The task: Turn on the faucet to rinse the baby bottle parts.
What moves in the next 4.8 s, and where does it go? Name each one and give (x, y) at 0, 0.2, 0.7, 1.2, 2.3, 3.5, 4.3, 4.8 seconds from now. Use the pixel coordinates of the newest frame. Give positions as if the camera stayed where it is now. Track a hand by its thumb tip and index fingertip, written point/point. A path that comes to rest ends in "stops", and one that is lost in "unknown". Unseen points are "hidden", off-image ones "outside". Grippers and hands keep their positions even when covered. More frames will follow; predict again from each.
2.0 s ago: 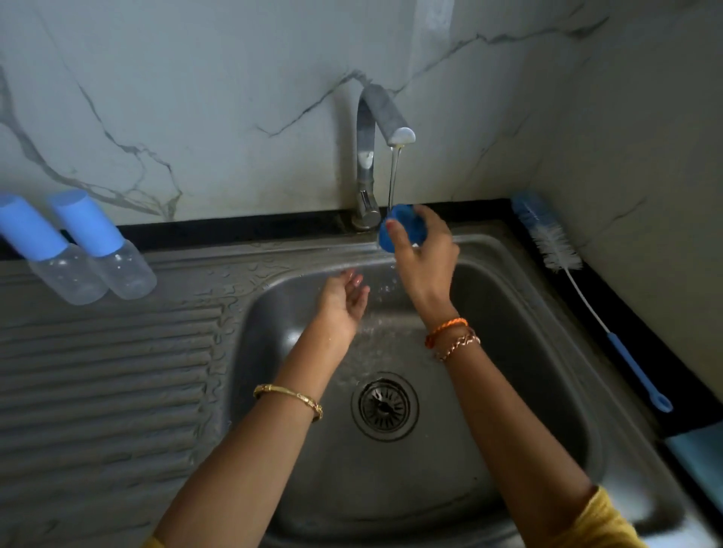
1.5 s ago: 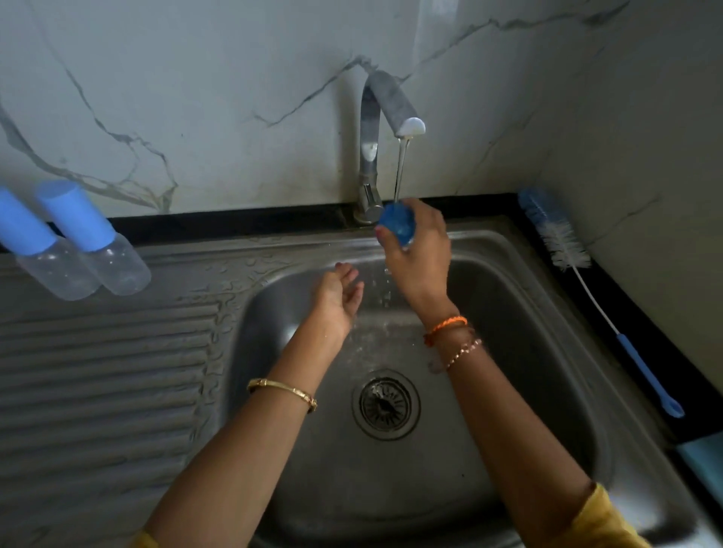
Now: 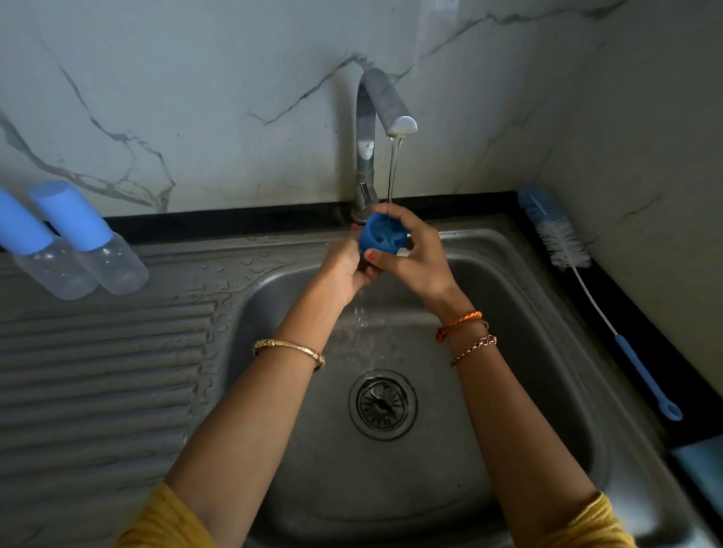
dark blue dome cap: (384, 235) (388, 233) (383, 242) (408, 270) (443, 395) outside outside outside
left hand: (362, 225)/(377, 235) (368, 213)/(373, 225) (374, 260)/(382, 256) (357, 303)/(360, 294) (349, 393)/(357, 377) outside outside (244, 481)/(259, 451)
right hand: (367, 253)/(374, 208) (390, 236)/(387, 218) (371, 251)/(388, 212) (395, 289)/(413, 245) (421, 403)/(435, 381) outside outside (275, 441)/(274, 433)

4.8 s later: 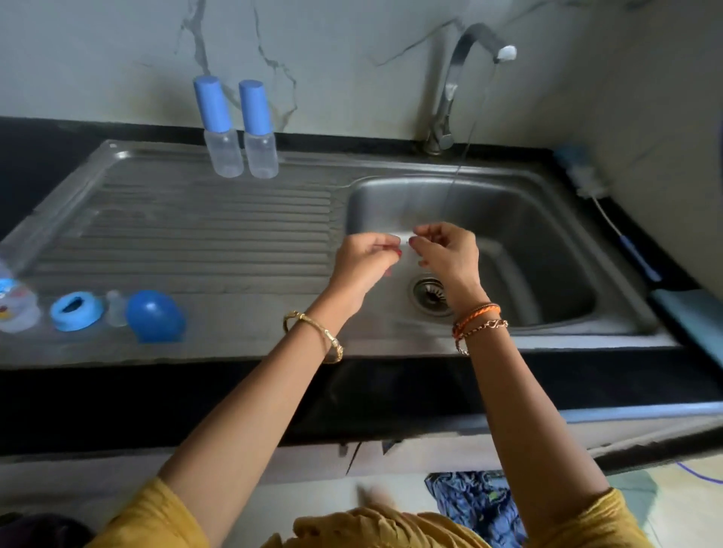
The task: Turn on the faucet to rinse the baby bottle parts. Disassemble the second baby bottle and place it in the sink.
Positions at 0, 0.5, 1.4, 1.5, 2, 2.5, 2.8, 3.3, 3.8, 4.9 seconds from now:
clear baby bottle body: (261, 155) (261, 155) (261, 155) (261, 155) (261, 155) (261, 155) (261, 155) (265, 151) (262, 160) (434, 260)
light blue cylindrical cap: (255, 106) (255, 106) (255, 106) (255, 106) (255, 106) (255, 106) (255, 106) (258, 106) (254, 111) (477, 265)
left hand: (394, 256)/(400, 244) (443, 205)/(439, 197) (443, 179)/(448, 171) (443, 181)/(447, 173) (438, 199)/(443, 192) (422, 235)/(417, 223) (368, 218)/(355, 205) (288, 146)/(262, 136) (276, 134)/(244, 123) (423, 264)/(448, 237)
right hand: (410, 239)/(411, 234) (477, 184)/(478, 185) (446, 124)/(452, 147) (444, 126)/(449, 150) (446, 184)/(447, 185) (433, 270)/(440, 248) (399, 244)/(416, 213) (309, 145)/(330, 124) (236, 99)/(254, 77) (469, 286)/(469, 272)

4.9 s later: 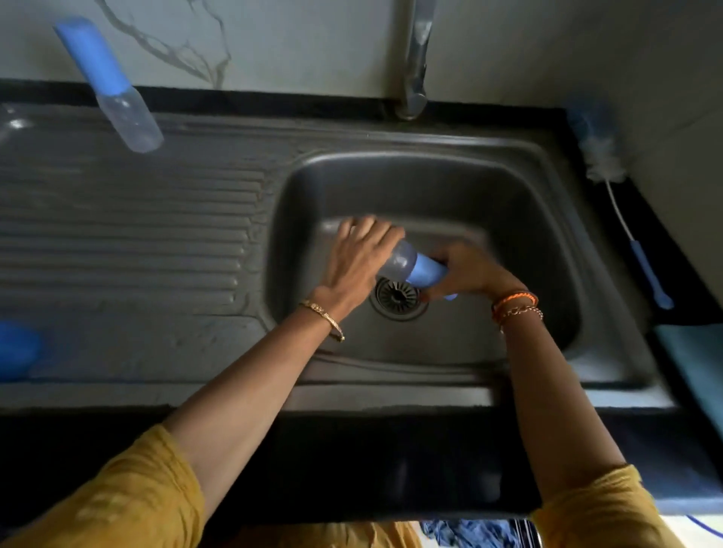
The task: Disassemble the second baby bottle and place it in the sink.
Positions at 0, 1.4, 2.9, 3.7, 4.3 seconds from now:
clear baby bottle body: (391, 259) (380, 252) (400, 265) (401, 228) (389, 247)
light blue cylindrical cap: (432, 275) (435, 317) (441, 324) stops
light blue screw ring: hidden (410, 251) hidden (436, 250) hidden
left hand: (365, 270)/(396, 239) (375, 269)/(375, 233) (386, 303)/(382, 284) (410, 233)/(407, 207) (393, 213)/(390, 249)
right hand: (419, 301)/(422, 283) (434, 334)/(439, 315) (414, 265)/(406, 230) (408, 272)/(423, 217) (429, 235)/(402, 196)

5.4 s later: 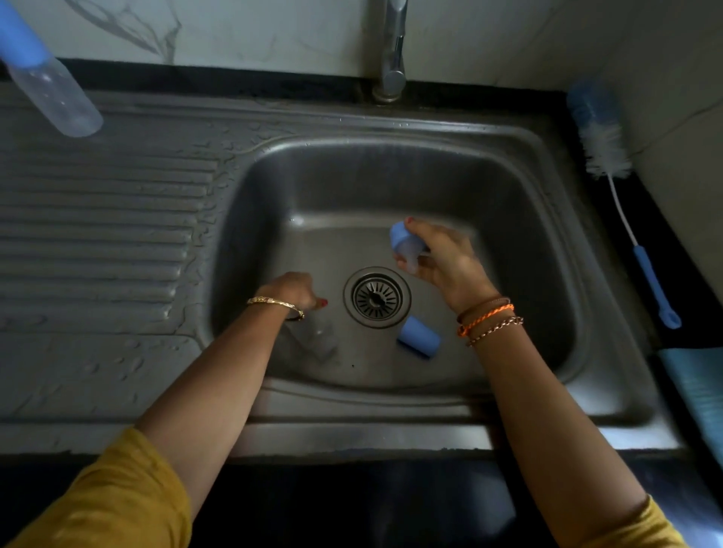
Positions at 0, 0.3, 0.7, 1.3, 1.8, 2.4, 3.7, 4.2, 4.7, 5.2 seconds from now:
clear baby bottle body: (313, 334) (355, 293) stops
light blue screw ring: (402, 235) (401, 234) (392, 221) (405, 222) (390, 214) (393, 211) (394, 223) (404, 224) (397, 224) (398, 227)
clear silicone nipple: (410, 258) (411, 249) (405, 229) (405, 238) (400, 225) (397, 217) (397, 227) (406, 227) stops
left hand: (327, 296)/(304, 285) (373, 228)/(376, 216) (389, 216)/(394, 207) (403, 223)/(405, 210) (387, 213)/(386, 202) (389, 212)/(392, 200) (390, 221)/(394, 213) (406, 228)/(405, 217) stops
right hand: (405, 218)/(402, 227) (414, 213)/(401, 223) (401, 217)/(388, 213) (405, 229)/(393, 214) (398, 221)/(385, 199) (395, 217)/(389, 193) (400, 222)/(390, 206) (404, 220)/(401, 208) (407, 228)/(405, 197) (406, 222)/(402, 211)

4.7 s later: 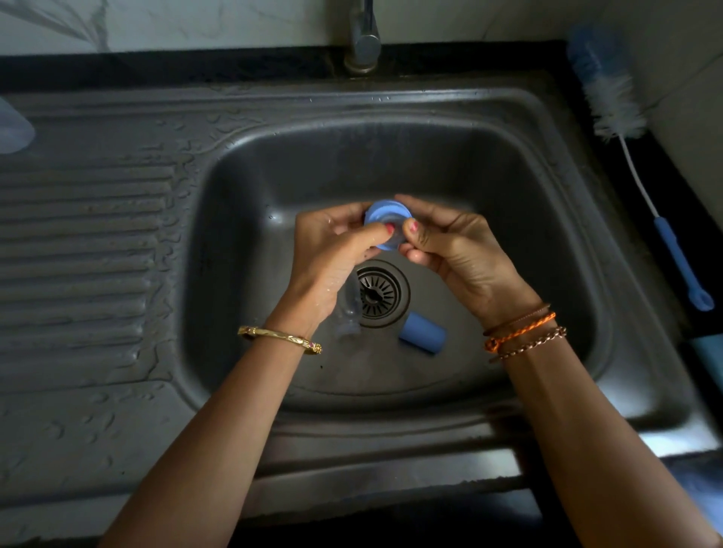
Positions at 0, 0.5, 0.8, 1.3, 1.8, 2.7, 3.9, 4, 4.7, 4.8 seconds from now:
light blue screw ring: (387, 223) (389, 227) (390, 227) (381, 222) (382, 228) (372, 238) (394, 234) (390, 239) (377, 229) (381, 227)
clear silicone nipple: (392, 229) (393, 229) (390, 227) (381, 223) (387, 233) (372, 256) (393, 239) (389, 243) (377, 228) (380, 225)
left hand: (391, 227)/(395, 211) (392, 228)/(394, 215) (388, 231)/(390, 213) (376, 214)/(384, 207) (384, 226)/(380, 214) (366, 260)/(368, 213) (364, 221)/(387, 218) (367, 228)/(386, 221) (357, 218)/(365, 215) (360, 216)/(368, 214)
right hand: (399, 226)/(393, 189) (397, 220)/(391, 208) (389, 221)/(390, 213) (392, 214)/(385, 199) (388, 229)/(381, 209) (376, 267)/(377, 240) (392, 223)/(393, 219) (389, 227)/(393, 219) (385, 237)/(378, 212) (386, 232)/(379, 209)

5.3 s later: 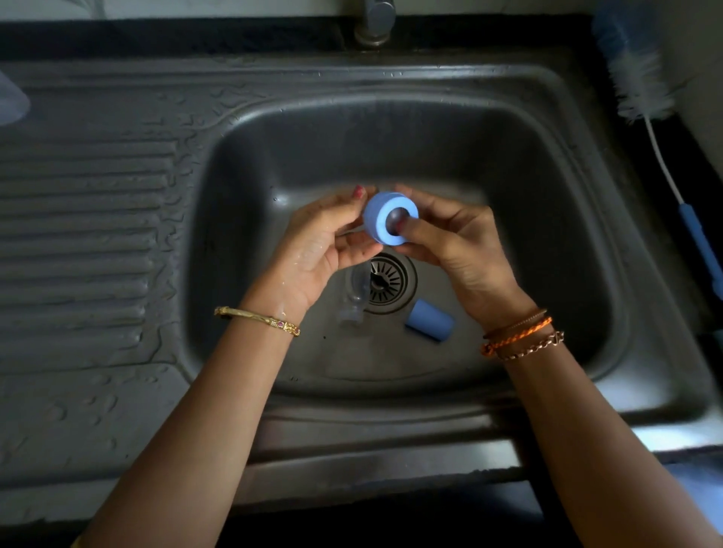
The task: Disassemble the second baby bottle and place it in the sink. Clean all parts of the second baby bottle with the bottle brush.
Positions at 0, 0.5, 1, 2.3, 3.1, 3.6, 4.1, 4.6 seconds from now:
clear baby bottle body: (355, 290) (355, 290) (355, 290) (355, 290) (355, 290) (355, 290) (365, 273) (367, 273)
light blue screw ring: (390, 218) (404, 241) (430, 265) stops
clear silicone nipple: (395, 220) (328, 215) (321, 241) (326, 283) (326, 283) hidden hidden hidden
blue and white bottle brush: (659, 153) (659, 153) (659, 153) (659, 153) (659, 153) (659, 153) (659, 153) (654, 114)
left hand: (367, 188)/(381, 193) (329, 192)/(332, 185) (322, 233)/(323, 220) (295, 233)/(285, 207) (223, 219)/(209, 184) (347, 261)/(344, 234) (379, 282)/(362, 257) (376, 273)/(341, 258)
right hand: (392, 215)/(392, 187) (406, 236)/(404, 217) (423, 265)/(429, 243) (432, 221)/(426, 210) (328, 248)/(329, 205) (459, 241)/(466, 207) (644, 237)/(703, 208) (675, 209)/(681, 183)

